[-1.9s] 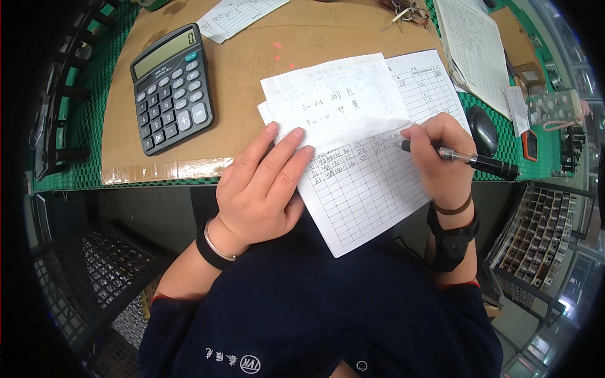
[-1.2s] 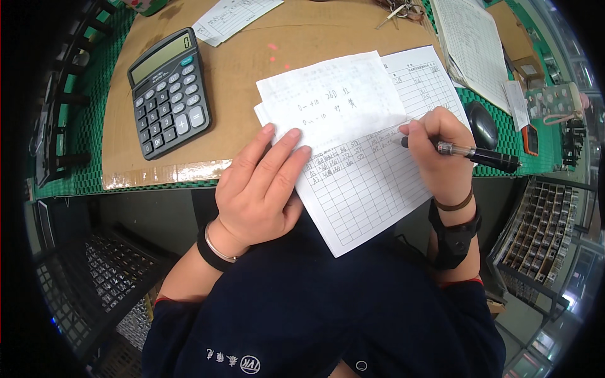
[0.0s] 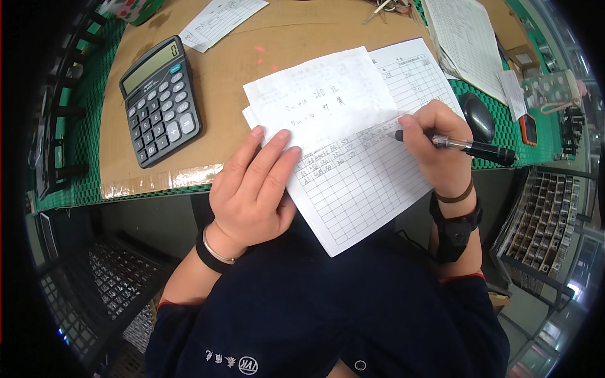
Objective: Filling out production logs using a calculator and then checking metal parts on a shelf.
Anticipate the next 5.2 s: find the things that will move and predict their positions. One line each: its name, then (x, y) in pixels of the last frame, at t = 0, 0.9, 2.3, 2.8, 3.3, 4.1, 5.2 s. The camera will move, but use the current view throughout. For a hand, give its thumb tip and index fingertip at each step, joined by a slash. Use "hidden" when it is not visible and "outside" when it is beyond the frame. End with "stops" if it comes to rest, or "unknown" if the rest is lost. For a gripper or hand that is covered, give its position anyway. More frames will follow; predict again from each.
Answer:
black and clear pen: (454, 145) (458, 140) (460, 138) (465, 136) (468, 133) (468, 129) (481, 120)
left hand: (273, 183)/(292, 149) (272, 183)/(291, 148) (274, 184)/(292, 149) (275, 183)/(292, 149) (273, 183)/(292, 149) (271, 183)/(291, 148) (301, 195)/(321, 178)
right hand: (399, 121)/(422, 139) (403, 118)/(427, 136) (408, 116)/(429, 134) (413, 113)/(431, 132) (416, 109)/(434, 130) (421, 104)/(439, 125) (444, 93)/(449, 115)

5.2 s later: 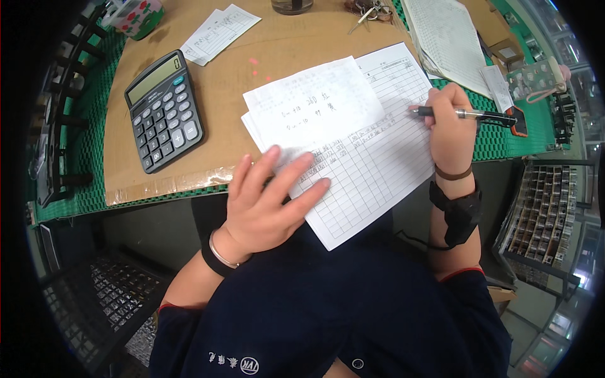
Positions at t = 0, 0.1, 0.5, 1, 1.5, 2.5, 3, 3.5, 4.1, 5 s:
black and clear pen: (463, 114) (467, 113) (474, 127) (454, 129) (449, 130) (451, 131) (452, 128) (452, 130) (452, 128) (453, 120)
gridded production log sheet: (352, 144) (352, 143) (316, 152) stops
handwritten white note papers: (312, 108) (312, 108) (263, 116) (268, 115) stops
left hand: (298, 196)/(316, 178) (300, 195)/(321, 181) (234, 204)/(255, 188) (248, 202)/(242, 169) (256, 205)/(243, 167) stops
right hand: (427, 93)/(433, 113) (439, 87)/(436, 102) (442, 92)/(434, 102) (411, 100)/(417, 119) (403, 105)/(413, 123) (402, 108)/(416, 128) (405, 104)/(419, 124) (406, 106)/(420, 125) (406, 106)/(419, 124) (409, 96)/(419, 115)

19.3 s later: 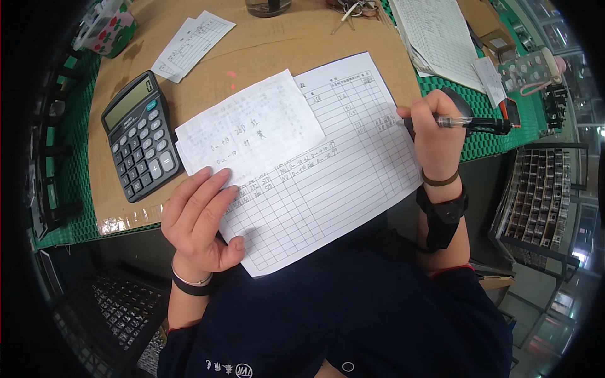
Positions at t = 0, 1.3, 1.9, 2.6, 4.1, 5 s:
black and clear pen: (456, 123) (477, 153) (406, 206) (455, 195) (427, 208) (383, 186)
handwritten white note papers: (251, 130) (274, 159) (342, 219) (397, 156) (361, 201) (333, 178)
small printed paper slips: (192, 45) (192, 45) (192, 45) (195, 41) (252, 327) (310, 235)
right hand: (411, 101)/(420, 121) (477, 126)/(460, 148) (378, 222)/(365, 231) (430, 185)/(422, 169) (396, 213)/(396, 210) (350, 211)/(343, 184)

